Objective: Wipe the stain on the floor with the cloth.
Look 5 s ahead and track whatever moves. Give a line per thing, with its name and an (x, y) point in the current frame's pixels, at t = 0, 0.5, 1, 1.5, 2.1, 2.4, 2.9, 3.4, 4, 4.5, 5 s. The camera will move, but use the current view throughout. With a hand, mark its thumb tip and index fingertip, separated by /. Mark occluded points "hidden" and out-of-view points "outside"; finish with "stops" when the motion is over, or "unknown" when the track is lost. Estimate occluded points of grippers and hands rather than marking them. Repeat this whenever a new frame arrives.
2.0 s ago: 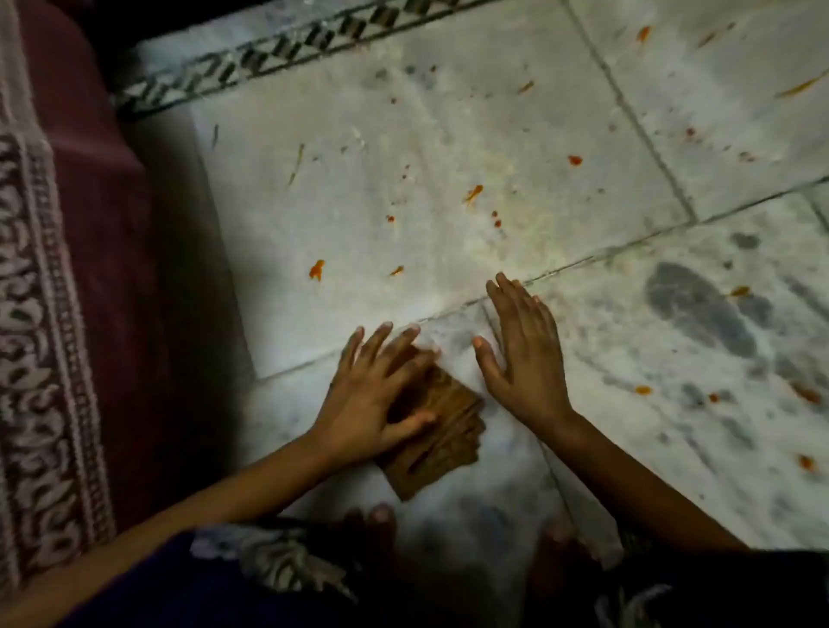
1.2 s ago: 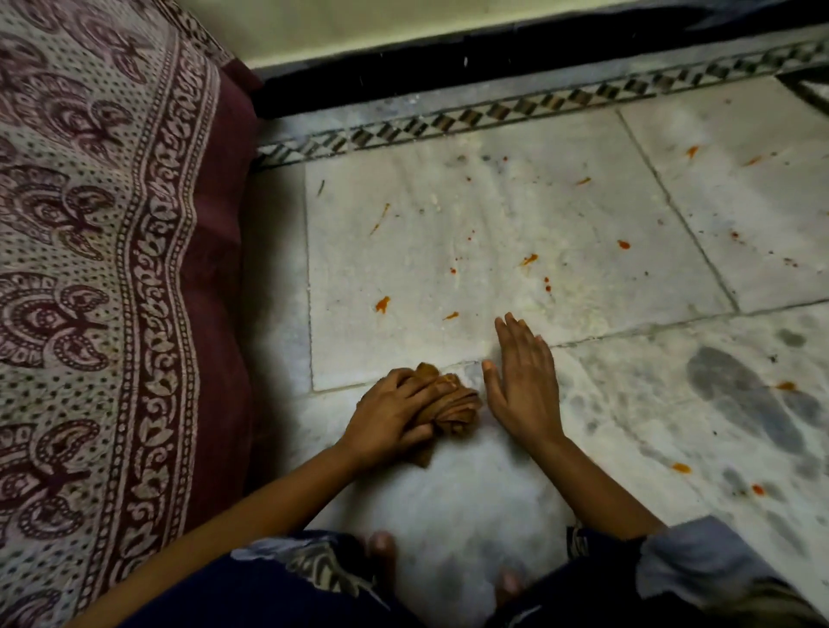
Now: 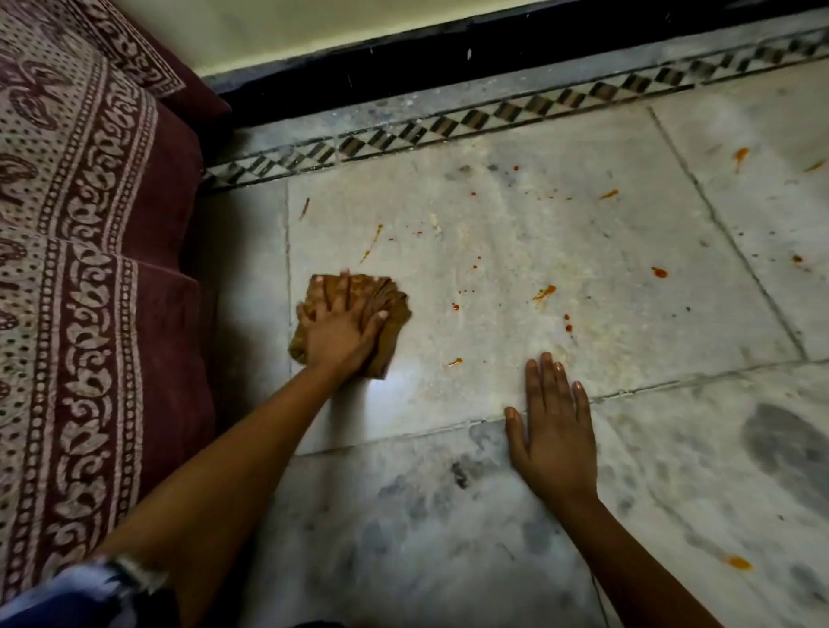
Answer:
folded brown patterned cloth: (351, 324) (389, 319) (433, 327) (432, 327) (365, 301) (355, 324) (384, 268) (409, 262) (452, 283) (523, 287) (517, 266)
left hand: (386, 309)/(370, 277) (424, 301)/(408, 267) (471, 322)/(464, 283) (472, 322)/(464, 287) (401, 284)/(383, 249) (388, 322)/(385, 285) (415, 264)/(414, 233) (440, 264)/(442, 234) (489, 278)/(486, 243) (560, 277)/(557, 244) (555, 266)/(545, 229)
right hand: (513, 404)/(537, 361) (534, 410)/(563, 373) (541, 416)/(570, 372) (540, 416)/(567, 374) (476, 352)/(497, 311) (464, 348)/(482, 308) (463, 349)/(480, 306) (463, 347)/(480, 306) (569, 364)/(598, 334) (600, 383)/(636, 345) (606, 384)/(635, 347)

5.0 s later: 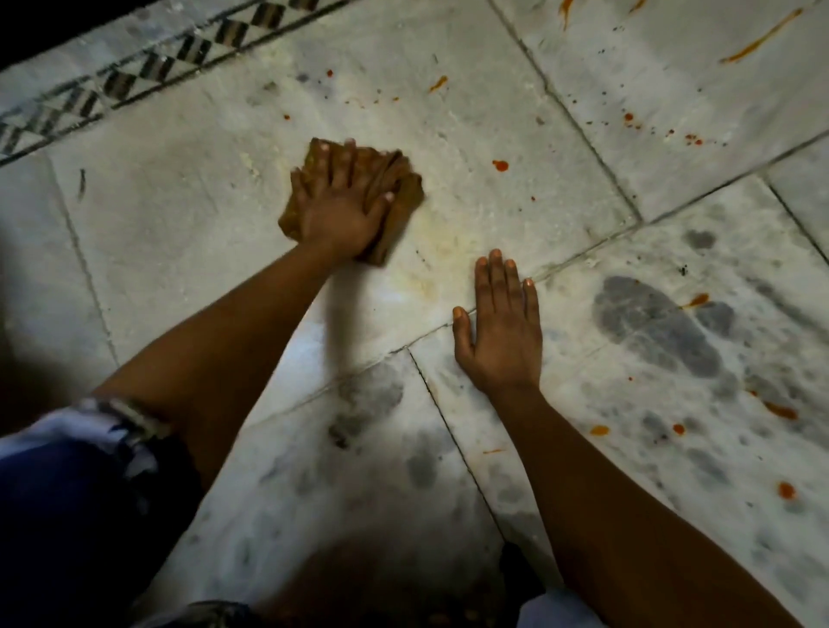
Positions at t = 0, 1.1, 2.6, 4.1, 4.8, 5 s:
folded brown patterned cloth: (352, 201) (283, 197) (306, 92) (380, 105) (475, 111) (491, 175)
left hand: (389, 192)/(373, 150) (319, 179)/(302, 143) (344, 76)/(325, 42) (416, 91)/(401, 55) (524, 87)/(510, 62) (538, 191)/(540, 144)
right hand: (461, 307)/(485, 259) (413, 273)/(429, 230) (382, 230)/(395, 185) (525, 245)/(580, 213) stops

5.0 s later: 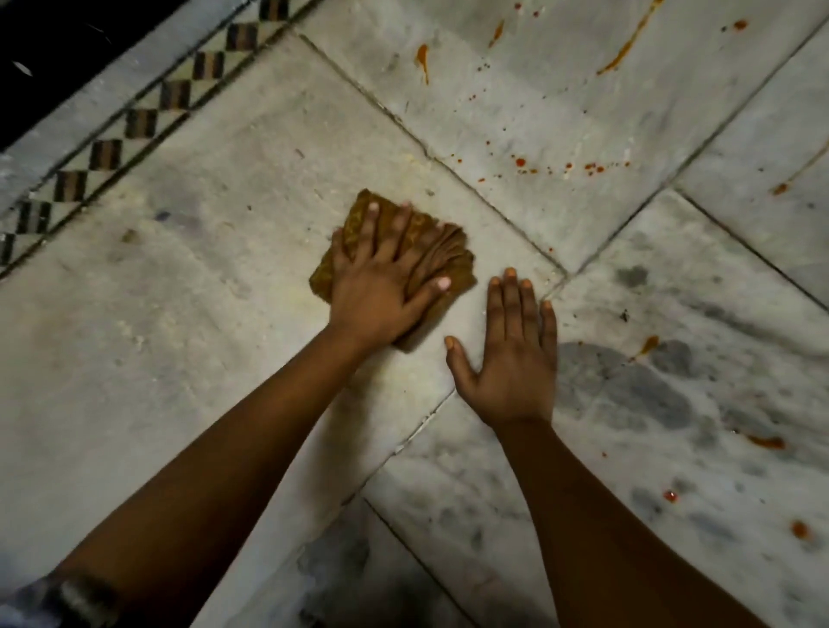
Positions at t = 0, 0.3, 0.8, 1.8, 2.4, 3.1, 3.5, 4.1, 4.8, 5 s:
folded brown patterned cloth: (392, 268) (376, 192) (403, 213) (249, 274) (313, 249) (365, 398) (358, 360) (462, 188) (460, 157) (468, 136)
left hand: (446, 276)/(435, 217) (419, 177)/(390, 137) (451, 205)/(429, 159) (289, 251)/(246, 219) (361, 231)/(325, 188) (392, 374)/(395, 338) (364, 311)/(374, 250) (496, 131)/(494, 94) (512, 131)/(492, 85) (520, 112)/(499, 70)
right hand: (453, 331)/(500, 278) (455, 331)/(499, 278) (475, 319)/(518, 274) (471, 323)/(510, 277) (471, 325)/(508, 279) (514, 416)/(541, 333) (623, 448)/(620, 314) (662, 274)/(671, 186) (604, 220)/(657, 184) (604, 220)/(656, 186)

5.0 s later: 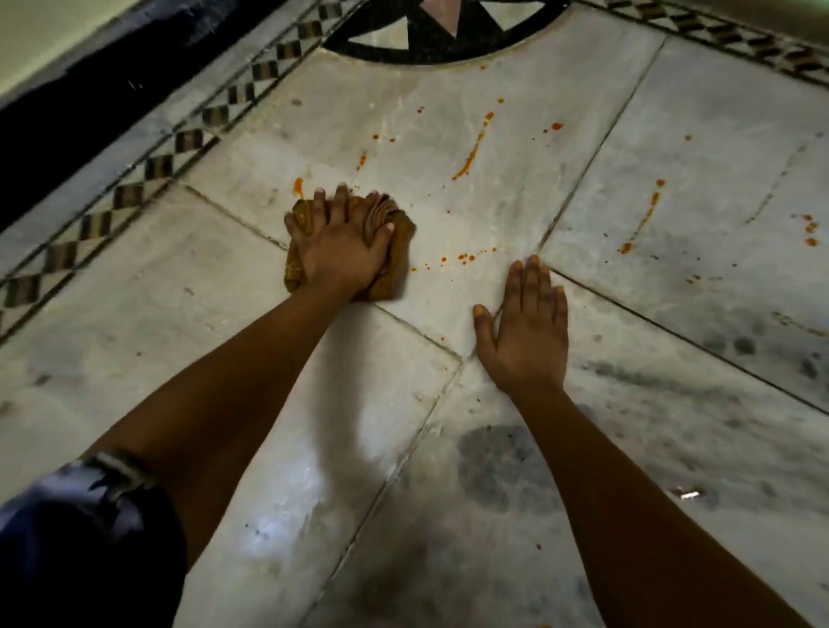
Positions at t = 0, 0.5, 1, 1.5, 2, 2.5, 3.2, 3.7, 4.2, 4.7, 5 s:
folded brown patterned cloth: (348, 247) (378, 245) (421, 267) (445, 235) (435, 264) (343, 222) (298, 225) (273, 212) (372, 144) (362, 175) (339, 146)
left hand: (388, 221)/(364, 189) (423, 227)/(403, 188) (466, 251)/(447, 209) (494, 254)/(494, 206) (478, 275)/(475, 222) (388, 216)/(374, 170) (333, 230)/(330, 187) (312, 214)/(298, 173) (412, 131)/(394, 104) (415, 175)/(397, 136) (388, 133)/(363, 106)
right hand: (480, 303)/(521, 263) (484, 305)/(535, 266) (508, 307)/(551, 276) (510, 296)/(548, 271) (513, 297)/(551, 270) (469, 264)/(506, 231) (433, 268)/(466, 233) (435, 267)/(470, 231) (430, 268)/(465, 234) (430, 264)/(463, 233) (480, 217)/(518, 188)

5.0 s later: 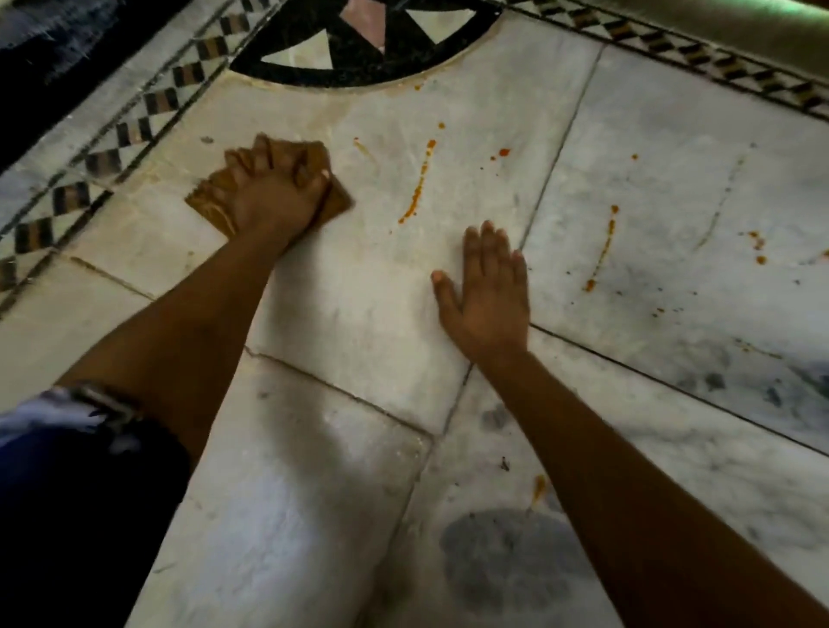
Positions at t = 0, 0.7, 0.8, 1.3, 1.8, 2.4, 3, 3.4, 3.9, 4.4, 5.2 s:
folded brown patterned cloth: (269, 192) (359, 203) (326, 175) (419, 150) (410, 174) (375, 205) (457, 172) (439, 173) (416, 189) (383, 205) (362, 277)
left hand: (324, 175)/(291, 144) (407, 204)/(401, 166) (367, 167)/(353, 132) (460, 142)/(460, 111) (453, 171)/(457, 140) (423, 199)/(411, 165) (496, 181)/(504, 149) (485, 177)/(486, 147) (462, 193)/(463, 150) (431, 210)/(423, 168) (421, 266)/(394, 225)
right hand: (439, 269)/(475, 230) (454, 264)/(492, 224) (453, 260)/(492, 222) (454, 261)/(490, 224) (455, 260)/(491, 225) stops

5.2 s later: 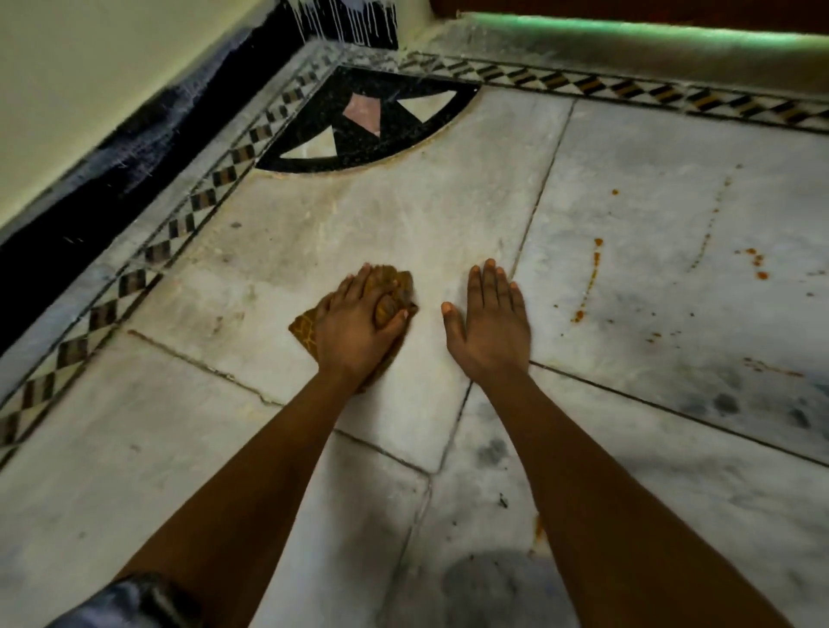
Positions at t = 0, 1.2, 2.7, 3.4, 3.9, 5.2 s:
folded brown patterned cloth: (358, 324) outside outside (736, 559) (668, 403) (628, 291)
right hand: (448, 301)/(479, 264) outside outside/(692, 514) outside/(735, 502) outside/(820, 520) (790, 426)/outside

